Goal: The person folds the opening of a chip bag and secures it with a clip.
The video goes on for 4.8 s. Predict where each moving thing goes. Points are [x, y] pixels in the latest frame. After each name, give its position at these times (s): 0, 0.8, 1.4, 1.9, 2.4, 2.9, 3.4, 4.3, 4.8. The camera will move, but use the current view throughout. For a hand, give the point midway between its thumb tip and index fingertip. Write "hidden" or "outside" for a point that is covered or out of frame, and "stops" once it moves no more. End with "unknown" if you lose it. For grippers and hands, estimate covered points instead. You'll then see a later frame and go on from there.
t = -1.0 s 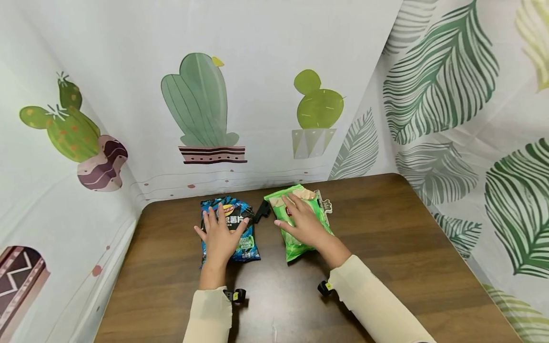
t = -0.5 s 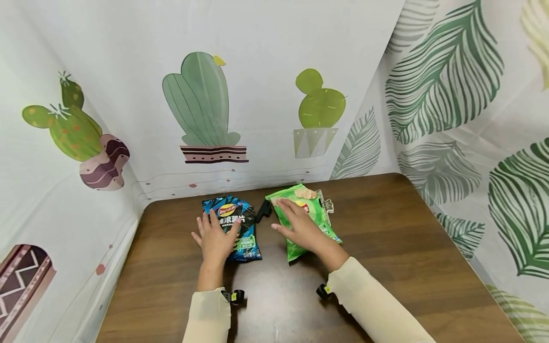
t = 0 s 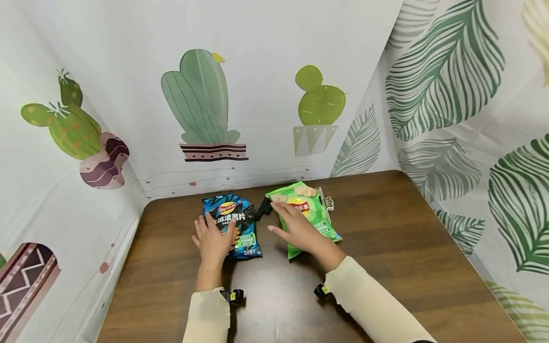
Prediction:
left hand: [221, 217] [217, 220] [216, 222] [216, 223] [214, 222] [212, 221] stops
right hand: [271, 216] [263, 227] [259, 236] [258, 242] [259, 239] [259, 236] [260, 230] [258, 224] [259, 220]

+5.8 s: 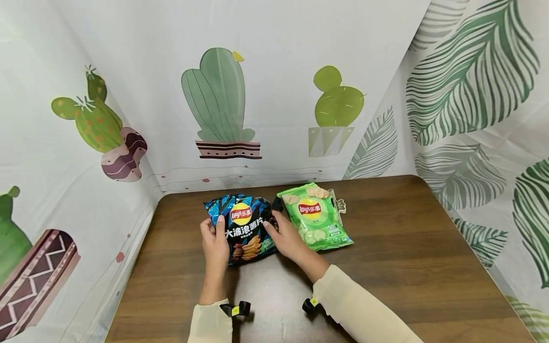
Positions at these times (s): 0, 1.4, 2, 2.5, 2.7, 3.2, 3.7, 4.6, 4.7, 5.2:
left hand: [219, 217] [213, 211] [209, 198] [231, 196] [236, 195] [241, 201] [242, 203] [239, 203] stops

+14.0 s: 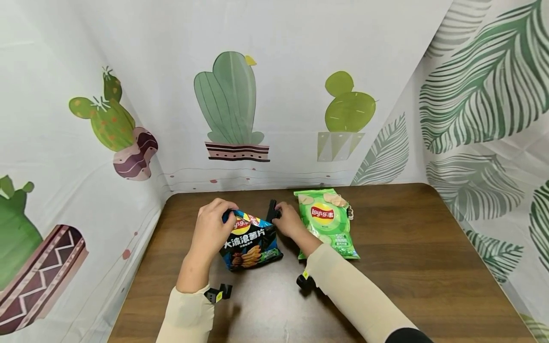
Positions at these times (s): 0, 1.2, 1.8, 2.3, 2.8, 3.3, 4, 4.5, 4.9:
right hand: [276, 214] [275, 210] [271, 207] [268, 204] [268, 205] [269, 207] stops

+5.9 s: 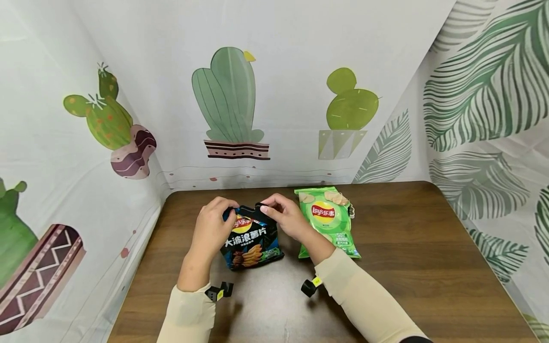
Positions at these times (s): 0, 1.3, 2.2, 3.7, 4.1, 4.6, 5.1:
left hand: [237, 210] [237, 209] [234, 204] [215, 203] [221, 213] [230, 223] [233, 228]

